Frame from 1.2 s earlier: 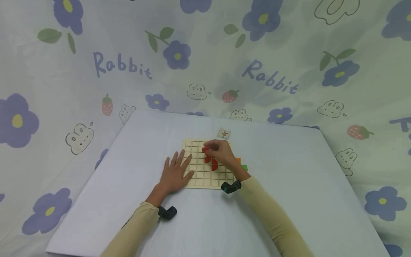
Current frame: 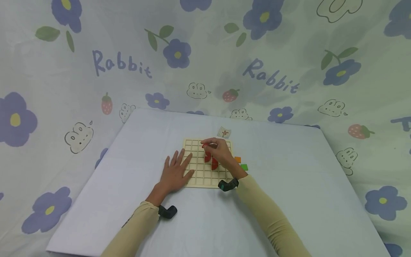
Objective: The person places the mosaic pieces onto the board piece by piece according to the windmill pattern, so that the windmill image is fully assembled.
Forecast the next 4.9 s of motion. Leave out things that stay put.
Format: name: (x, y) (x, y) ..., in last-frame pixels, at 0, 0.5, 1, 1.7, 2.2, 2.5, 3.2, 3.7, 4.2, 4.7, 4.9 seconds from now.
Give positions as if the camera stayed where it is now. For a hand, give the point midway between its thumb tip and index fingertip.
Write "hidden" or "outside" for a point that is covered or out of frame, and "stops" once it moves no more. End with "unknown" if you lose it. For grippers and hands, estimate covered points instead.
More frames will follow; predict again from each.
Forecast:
red quarter-circle mosaic piece: (204, 146) (200, 152) (199, 157) (200, 160) stops
green square mosaic piece: (244, 167) (244, 167) (244, 167) (244, 167) (244, 167) (244, 167) (244, 167) (245, 167) (245, 168) (243, 164) (229, 166)
right hand: (199, 146) (194, 153) (194, 157) (194, 162) (202, 159) (206, 161) (202, 161) (224, 157) (243, 172) (240, 168) (226, 170)

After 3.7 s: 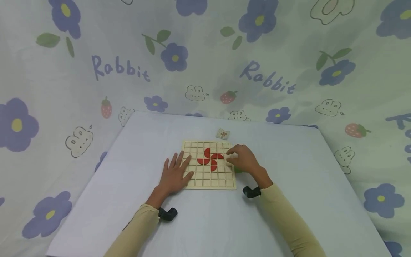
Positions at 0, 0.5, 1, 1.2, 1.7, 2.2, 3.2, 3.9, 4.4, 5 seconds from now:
green square mosaic piece: (243, 168) (244, 168) (241, 165) (228, 167) (206, 169) stops
orange square mosaic piece: (236, 161) (236, 161) (236, 161) (236, 161) (236, 161) (236, 161) (236, 160) (232, 159) (206, 175) (206, 175)
right hand: (223, 158) (242, 172) (239, 169) (225, 171) (203, 173) (204, 172) (232, 164) (230, 163) (204, 180) (206, 178)

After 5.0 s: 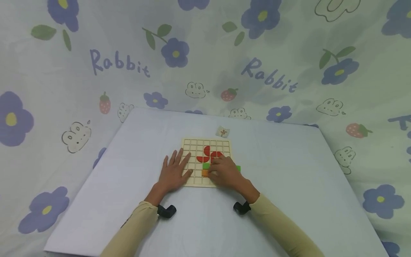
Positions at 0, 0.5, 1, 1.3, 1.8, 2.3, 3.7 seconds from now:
green square mosaic piece: (238, 168) (237, 167) (238, 168) (238, 164) (208, 180) stops
right hand: (205, 176) (232, 169) (235, 172) (236, 169) (206, 184) (202, 186) (206, 183)

